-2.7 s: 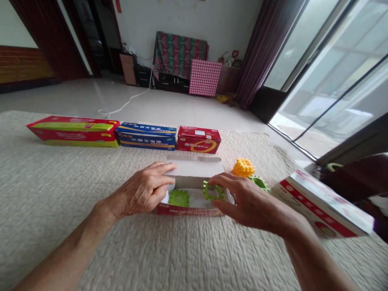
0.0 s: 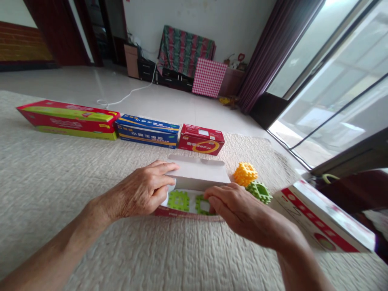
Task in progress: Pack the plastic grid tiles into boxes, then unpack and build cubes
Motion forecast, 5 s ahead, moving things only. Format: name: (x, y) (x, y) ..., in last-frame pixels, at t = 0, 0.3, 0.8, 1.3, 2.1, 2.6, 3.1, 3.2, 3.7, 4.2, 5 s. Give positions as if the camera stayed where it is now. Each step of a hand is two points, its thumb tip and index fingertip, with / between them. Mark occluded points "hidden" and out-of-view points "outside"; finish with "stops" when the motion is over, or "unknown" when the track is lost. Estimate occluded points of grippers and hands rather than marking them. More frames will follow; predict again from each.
green square frame tile: (260, 190) (260, 190) (260, 190) (260, 190) (260, 190) (260, 190) (259, 191) (259, 191) (259, 193) (260, 194) (184, 196)
left hand: (165, 184)/(176, 186) (164, 184)/(175, 187) (165, 184)/(175, 187) (165, 185)/(175, 189) (165, 186)/(167, 195) (164, 186)/(166, 195) (165, 186)/(170, 193) (165, 186)/(170, 194) (165, 185)/(176, 187) (164, 186)/(175, 188) (162, 186)/(177, 182)

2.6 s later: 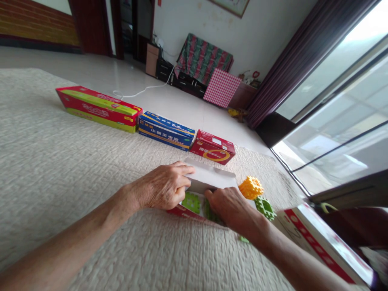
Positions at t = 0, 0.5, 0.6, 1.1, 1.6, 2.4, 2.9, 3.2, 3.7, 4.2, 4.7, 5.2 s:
green square frame tile: (266, 206) (266, 207) (265, 207) (265, 208) (265, 210) (197, 198) (190, 200) (190, 199) (191, 198) (193, 201) stops
green square frame tile: hidden hidden hidden hidden hidden (269, 209) (269, 209) (269, 209) (269, 209) (269, 209) (262, 210) (219, 201)
left hand: (182, 186)/(182, 194) (182, 185)/(185, 193) (182, 185)/(184, 193) (182, 185)/(190, 188) (181, 185)/(190, 189) (180, 186)/(193, 184) stops
right hand: (217, 199)/(213, 204) (220, 196)/(222, 206) (223, 197)/(223, 205) (279, 217)/(264, 199) (274, 215)/(264, 202) (203, 207)/(198, 191) (205, 205)/(199, 211) (203, 211)/(197, 221) (201, 208)/(199, 221) (269, 190)/(263, 188) (273, 218)/(259, 203) (231, 218)/(229, 199)

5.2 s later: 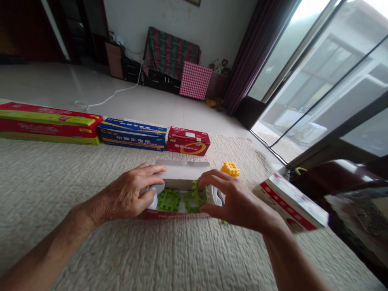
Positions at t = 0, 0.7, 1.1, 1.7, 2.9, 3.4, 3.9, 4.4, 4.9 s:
green square frame tile: (199, 192) (192, 203) stops
green square frame tile: hidden hidden (240, 192) (239, 187) (170, 200) stops
right hand: (205, 207)/(201, 189) (215, 199)/(208, 188) (248, 198)/(237, 187) (242, 189)/(238, 179) (184, 196)/(188, 207) (184, 195)/(189, 206) (188, 199)/(188, 211) (216, 176)/(211, 180) (250, 197)/(234, 184)

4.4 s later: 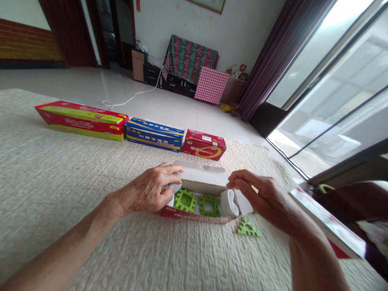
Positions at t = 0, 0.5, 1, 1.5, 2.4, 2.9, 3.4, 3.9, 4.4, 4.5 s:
solid green square tile: (254, 201) (254, 201) (258, 195) (213, 200) (208, 207) stops
green four-hole grid tile: hidden hidden hidden hidden (252, 202) (255, 201) (216, 196) (185, 196) (185, 200) (185, 200)
right hand: (235, 182)/(229, 186) (267, 209)/(250, 193) (264, 200)/(257, 192) (221, 211)/(214, 200) (265, 204)/(253, 195) (261, 208)/(255, 200) (219, 213)/(219, 199) (188, 205)/(192, 197) (206, 190)/(209, 203) (214, 186)/(215, 196)

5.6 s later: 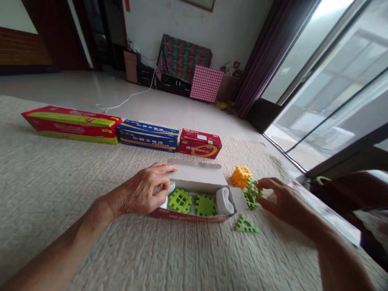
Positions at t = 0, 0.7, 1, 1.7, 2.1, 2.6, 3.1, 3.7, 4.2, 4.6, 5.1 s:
green four-hole grid tile: (253, 191) (182, 197) (181, 200) stops
green open frame tile: hidden (246, 200) (247, 199) (249, 198) (252, 194) (209, 200) (206, 205) stops
green four-hole grid tile: hidden hidden hidden hidden hidden hidden hidden (249, 199) (251, 200) (226, 192) (216, 195)
right hand: (257, 196)/(255, 189) (190, 208)/(191, 197) (207, 191)/(208, 188) (255, 204)/(248, 199) (256, 198)/(253, 192) (217, 212)/(212, 199) (219, 212)/(215, 198) (260, 207)/(247, 195) (257, 206)/(244, 196) (235, 206)/(227, 189) (223, 207)/(216, 194)

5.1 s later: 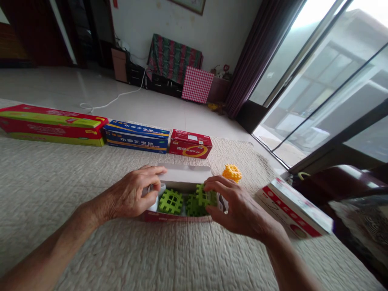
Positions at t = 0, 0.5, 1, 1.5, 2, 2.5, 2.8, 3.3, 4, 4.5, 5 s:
green four-hole grid tile: (206, 195) (202, 199) (197, 202) (197, 202) (197, 202) hidden hidden hidden hidden hidden hidden
green four-hole grid tile: (239, 198) (239, 198) (239, 198) (239, 199) (246, 190) (196, 198) (197, 197) (197, 202) stops
green triangular tile: (235, 222) (235, 222) (235, 222) (235, 222) (235, 222) (235, 222) (235, 222) (235, 222) (250, 224) (168, 202) (177, 204)
right hand: (213, 206)/(206, 194) (211, 209)/(203, 194) (244, 194)/(233, 182) (244, 206)/(231, 196) (246, 196)/(242, 185) (207, 208)/(197, 193) (207, 208)/(199, 192) (244, 205)/(240, 204) (251, 226)/(244, 217) (180, 202)/(172, 190) (195, 188)/(191, 178)

